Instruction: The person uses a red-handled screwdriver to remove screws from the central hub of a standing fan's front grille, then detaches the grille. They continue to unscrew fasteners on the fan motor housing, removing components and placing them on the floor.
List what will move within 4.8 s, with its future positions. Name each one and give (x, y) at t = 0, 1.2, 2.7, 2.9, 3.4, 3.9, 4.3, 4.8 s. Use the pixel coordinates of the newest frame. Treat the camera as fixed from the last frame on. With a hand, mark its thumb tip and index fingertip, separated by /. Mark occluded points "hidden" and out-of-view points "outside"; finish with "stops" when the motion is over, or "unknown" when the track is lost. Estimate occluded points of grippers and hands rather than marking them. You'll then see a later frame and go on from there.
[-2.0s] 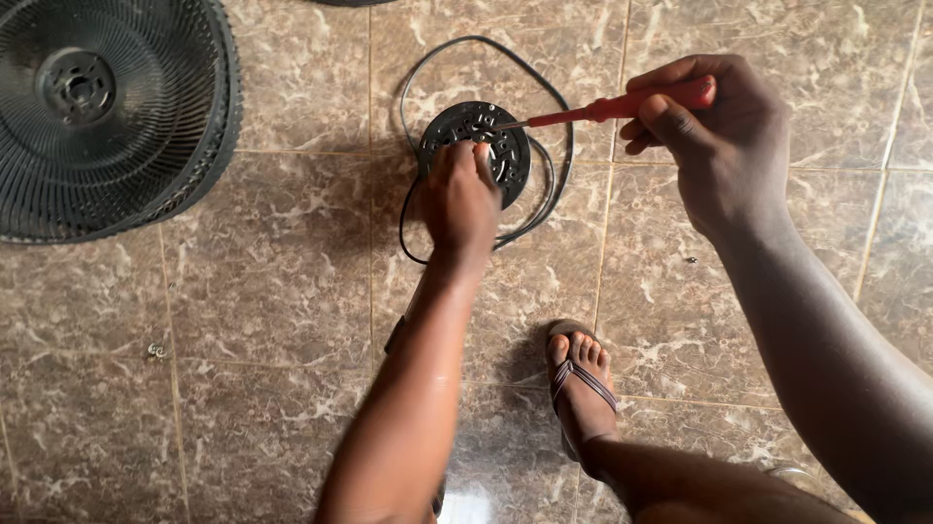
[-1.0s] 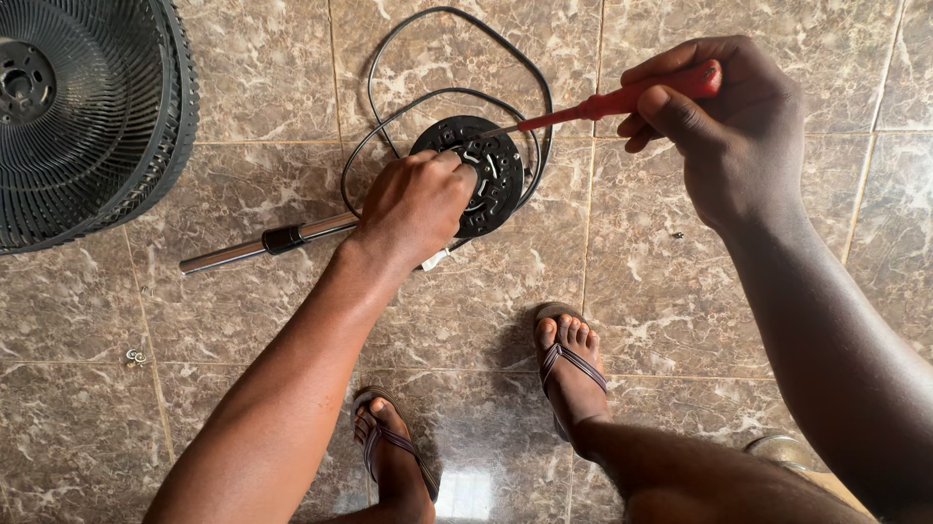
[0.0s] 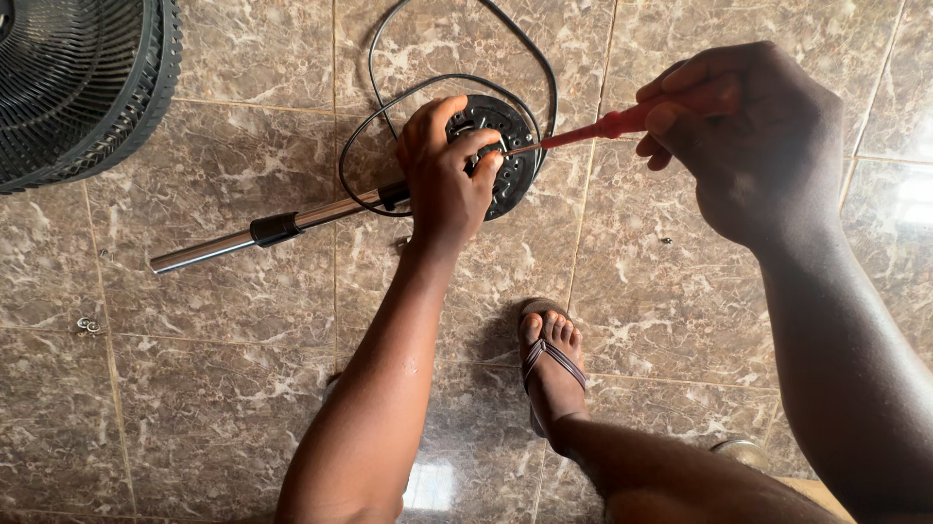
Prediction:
red-handled screwdriver: (624, 122) (601, 131) (515, 160) (502, 152) (508, 137) (523, 138) (536, 137) (498, 150)
left hand: (497, 162)/(490, 144) (501, 159)/(492, 153) (519, 160)/(501, 149) stops
right hand: (663, 107)/(679, 89) (631, 121)/(641, 96) (505, 173)/(526, 143) (512, 159)/(536, 149) (512, 164)/(503, 118) (532, 144)/(536, 109) (518, 138)/(532, 105) (519, 159)/(519, 133)

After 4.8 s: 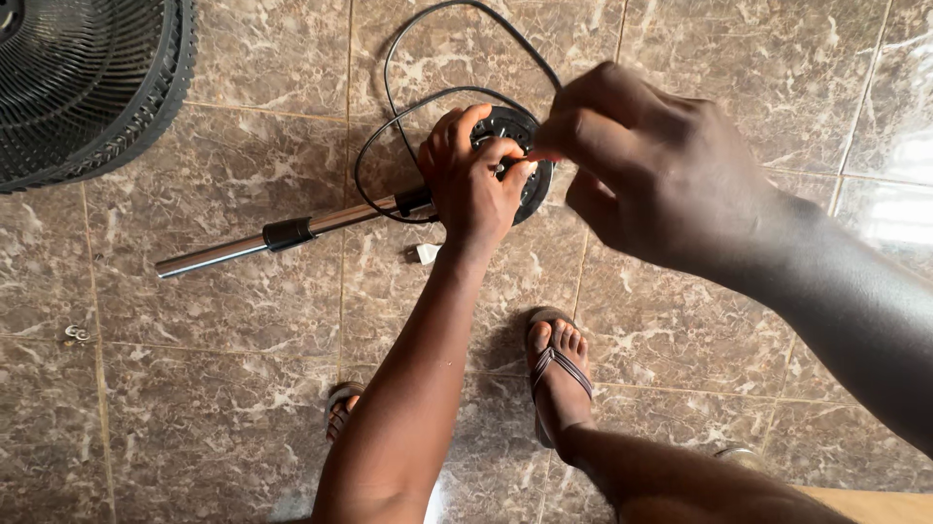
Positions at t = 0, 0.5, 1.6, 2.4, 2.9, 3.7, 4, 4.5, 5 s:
red-handled screwdriver: (542, 154) (570, 140) (752, 60) (688, 98) (669, 108) (668, 106) (672, 107) (672, 106) (699, 112)
black fan motor with metal pole and cord: (488, 167) (489, 172) (500, 158) (486, 166) (492, 167) (501, 167) (508, 168) (495, 169) (489, 170)
left hand: (533, 171)/(514, 163) (533, 171)/(517, 165) (498, 152)/(501, 159) (493, 158)/(494, 146) (497, 165)/(501, 155) (520, 158)/(508, 161) (528, 155)/(518, 148) (502, 165)/(494, 160) (518, 152)/(493, 145)
right hand: (561, 164)/(564, 137) (568, 141)/(572, 94) (833, 25)/outside (747, 76)/(759, 71) (733, 85)/(743, 78) (731, 87)/(741, 80) (733, 85)/(743, 78) (736, 87)/(744, 80) (768, 94)/(779, 88)

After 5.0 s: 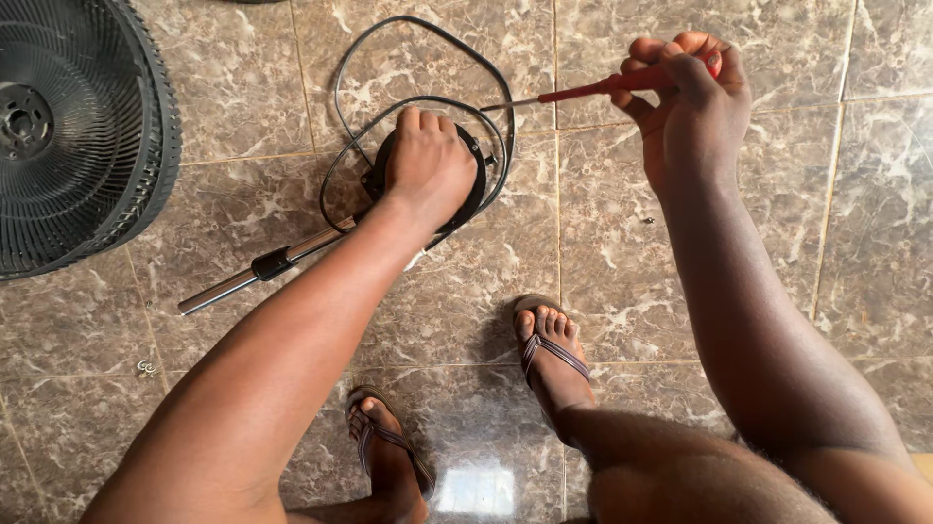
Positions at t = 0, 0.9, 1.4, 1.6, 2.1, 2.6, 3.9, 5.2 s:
red-handled screwdriver: (609, 84) (832, 223) (828, 199) (771, 166) (520, 113) (475, 118) (359, 163) (359, 163)
black fan motor with metal pole and cord: (430, 178) (469, 171) (469, 171) (469, 171) (436, 180) (436, 178) (445, 170) (449, 176)
left hand: (460, 153)/(438, 150) (671, 216)/(671, 209) (668, 218)/(673, 218) (648, 203)/(642, 207) (380, 165)/(382, 151) (418, 170)/(410, 159) (422, 158)/(424, 154) (431, 164)/(424, 153)
right hand: (676, 51)/(688, 42) (915, 206)/outside (916, 182)/(932, 174) (873, 150)/(896, 140) (552, 82)/(564, 62) (504, 86)/(510, 67) (357, 171)/(376, 145) (348, 157)/(354, 123)

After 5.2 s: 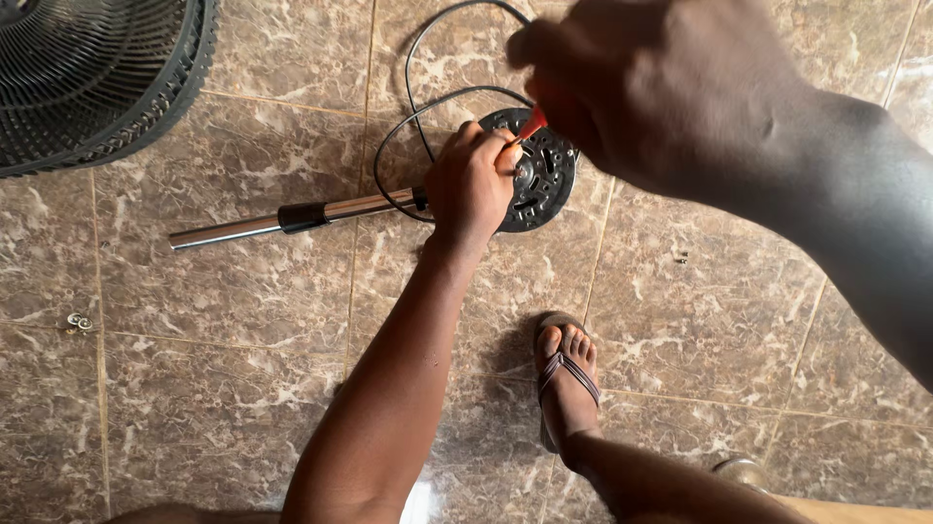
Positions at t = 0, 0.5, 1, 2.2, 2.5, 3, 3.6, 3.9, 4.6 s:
red-handled screwdriver: (536, 119) (546, 110) (557, 126) (539, 173) (732, 44) (748, 90) (747, 99) (738, 105) (735, 103)
black fan motor with metal pole and cord: (513, 170) (508, 176) (508, 175) (491, 181) (495, 172) (484, 170) stops
left hand: (514, 151)/(507, 138) (513, 151)/(501, 148) (514, 153)/(503, 145) (502, 157)/(497, 162) (491, 148)/(491, 150) (486, 132)/(475, 132) (484, 132)/(485, 139) (478, 137)/(479, 122) (482, 142)/(492, 140)
right hand: (535, 108)/(544, 75) (545, 108)/(548, 51) (553, 107)/(536, 77) (522, 202)/(512, 164) outside/(800, 1) (819, 58)/(775, 73) (814, 69)/(765, 86) (803, 75)/(763, 91) (788, 76)/(743, 94)

